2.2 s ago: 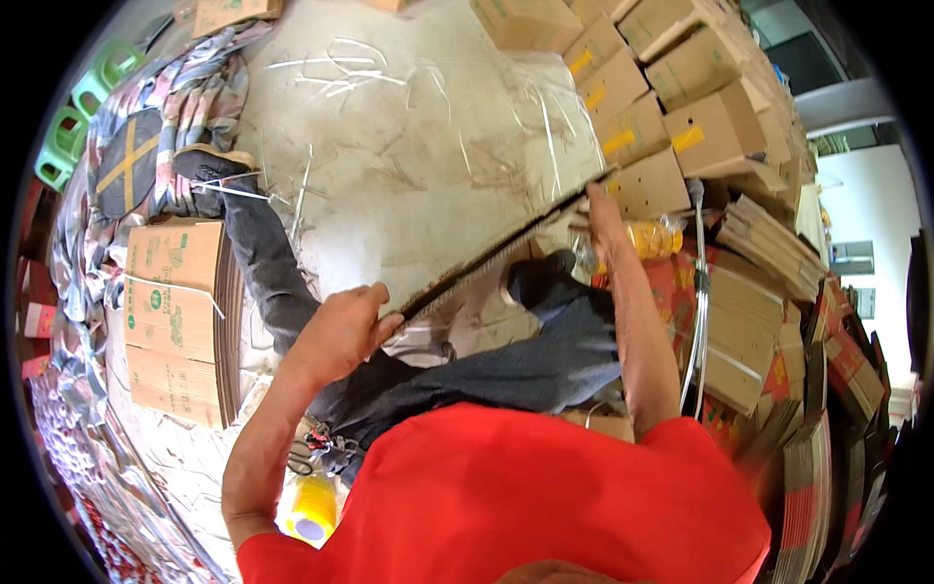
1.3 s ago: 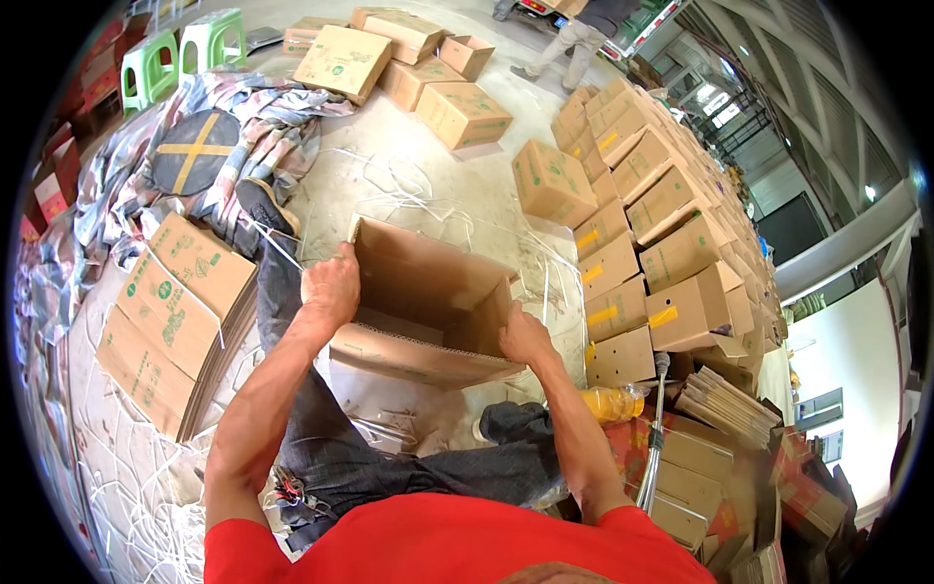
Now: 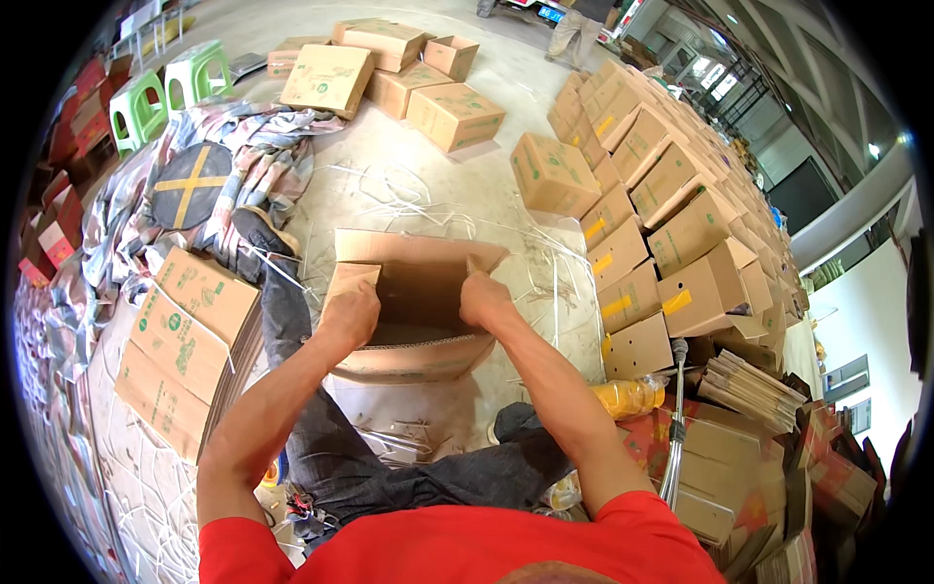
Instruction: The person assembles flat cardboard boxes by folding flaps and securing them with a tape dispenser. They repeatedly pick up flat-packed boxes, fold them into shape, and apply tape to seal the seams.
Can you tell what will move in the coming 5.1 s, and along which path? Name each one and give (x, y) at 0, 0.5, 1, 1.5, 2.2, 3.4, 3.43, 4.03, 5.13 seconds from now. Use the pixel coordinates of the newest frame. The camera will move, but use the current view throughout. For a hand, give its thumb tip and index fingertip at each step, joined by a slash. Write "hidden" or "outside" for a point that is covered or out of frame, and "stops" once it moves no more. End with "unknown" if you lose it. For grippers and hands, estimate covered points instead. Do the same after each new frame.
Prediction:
brown cardboard box: (416, 304) (414, 308) (404, 309) (394, 318) (385, 313) (399, 327) (399, 327) (385, 324) (381, 325)
left hand: (365, 312)/(361, 285) (366, 323)/(363, 300) (368, 330)/(362, 303) (378, 337)/(361, 324) (405, 363)/(405, 359) (471, 359)/(471, 364) (472, 360)/(472, 365) (422, 375)/(430, 352) (362, 356)/(335, 339)
right hand: (472, 303)/(475, 296) (476, 318)/(482, 292) (469, 305)/(475, 302) (464, 320)/(456, 304) (454, 309)/(448, 301) (478, 323)/(478, 325) (477, 322)/(475, 324) (433, 313)/(448, 283) (457, 296)/(447, 298)

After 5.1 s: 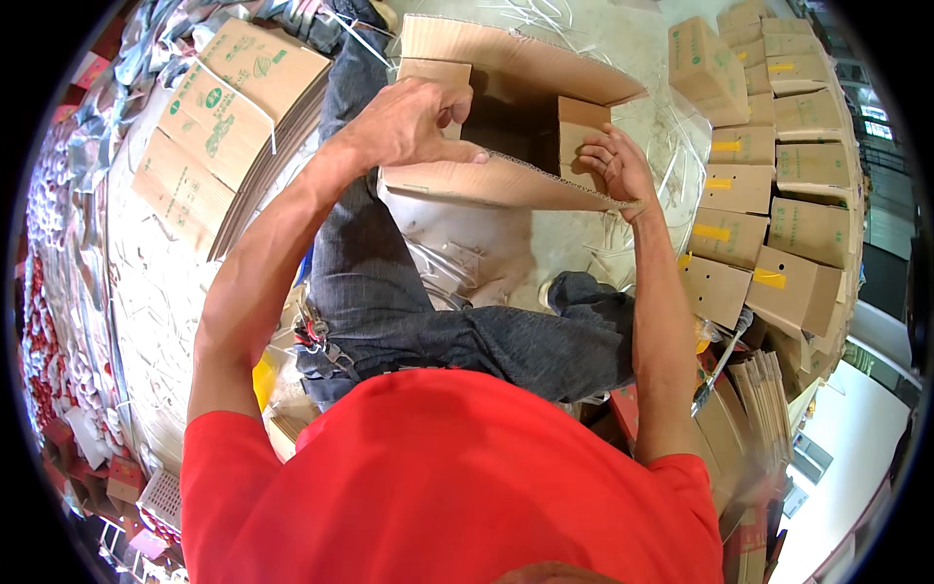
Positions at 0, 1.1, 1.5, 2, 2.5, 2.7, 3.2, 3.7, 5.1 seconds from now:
brown cardboard box: (511, 124) (546, 118) (546, 118) (553, 138) (571, 154) (569, 157) (588, 163) (586, 164) (604, 164)
left hand: (480, 158)/(443, 122) (472, 145)/(460, 118) (477, 119)/(447, 77) (483, 126)/(462, 92) (498, 136)/(475, 89) (600, 108)/(615, 51) (629, 181)/(653, 160) (626, 196)/(651, 162) (641, 176)/(659, 143)
right hand: (615, 133)/(598, 128) (638, 206)/(626, 183) (616, 177)/(627, 180) (621, 191)/(617, 185) (620, 226)/(620, 213) (622, 225)/(623, 211) (632, 220)/(646, 202) (636, 219)/(648, 203) (637, 236)/(665, 207)

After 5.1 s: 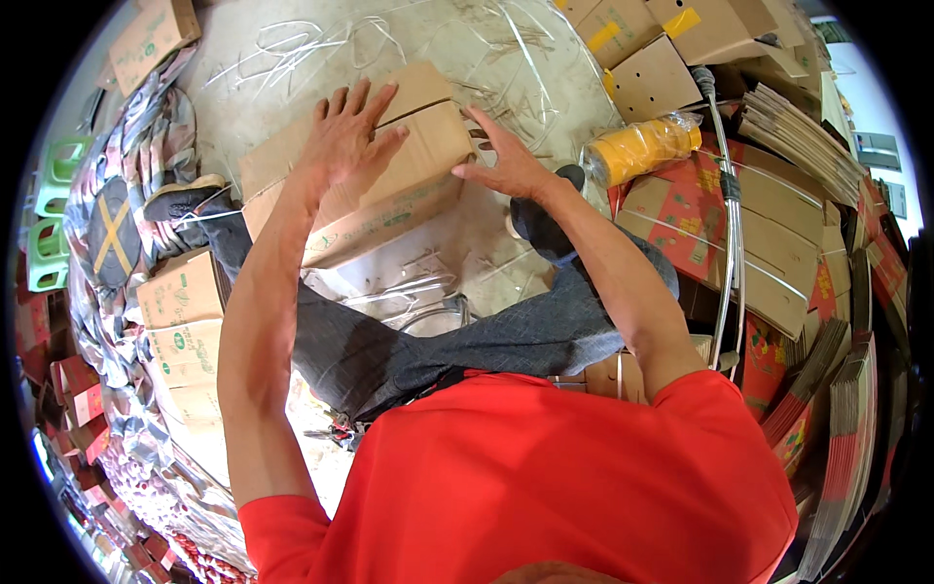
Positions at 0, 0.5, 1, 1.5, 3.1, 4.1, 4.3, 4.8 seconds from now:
brown cardboard box: (365, 164) (369, 177) (370, 179) (381, 185) (387, 180) (351, 212) (348, 206) (347, 198)
blue and orange tape dispenser: hidden hidden hidden hidden (231, 382) (386, 148) (388, 153) (405, 150)
left hand: (402, 130)/(388, 85) (408, 156)/(395, 104) (394, 175)/(375, 121) (377, 210)/(358, 158) (250, 384)/(223, 386) (399, 177)/(369, 139) (399, 183)/(372, 142) (407, 182)/(409, 115)
right hand: (457, 174)/(464, 114) (448, 199)/(438, 150) (448, 134)/(442, 137) (420, 159)/(430, 145) (426, 151)/(430, 166) (435, 113)/(426, 149) (436, 113)/(426, 158) (445, 115)/(446, 143)

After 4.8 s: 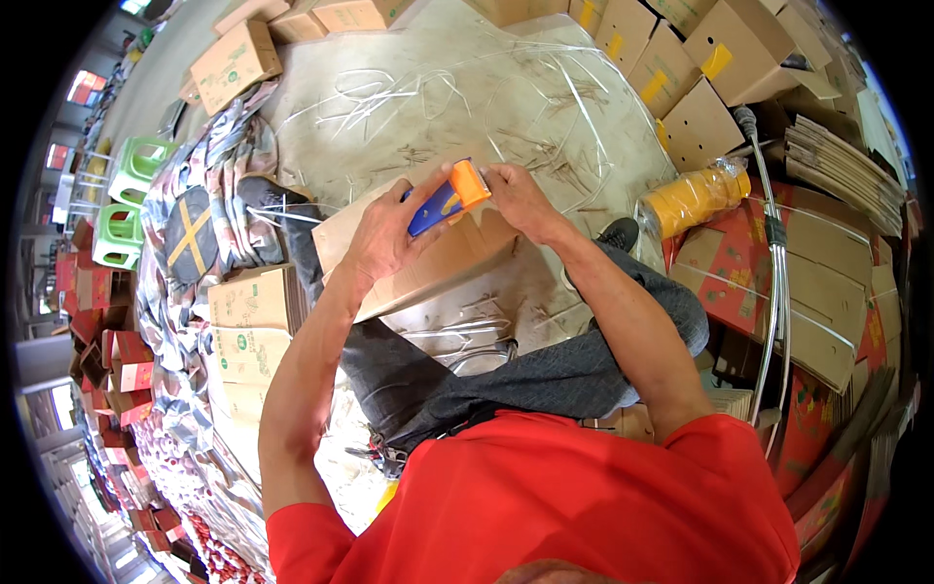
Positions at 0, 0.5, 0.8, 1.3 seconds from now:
blue and orange tape dispenser: (447, 199) (451, 185) (456, 184) (467, 173)
left hand: (446, 225)/(444, 170) (436, 213)/(460, 166) (441, 208)/(465, 165) (452, 193)/(475, 158)
right hand: (482, 169)/(484, 193) (562, 140)/(569, 158) (558, 147)/(560, 164) (509, 183)/(508, 195)

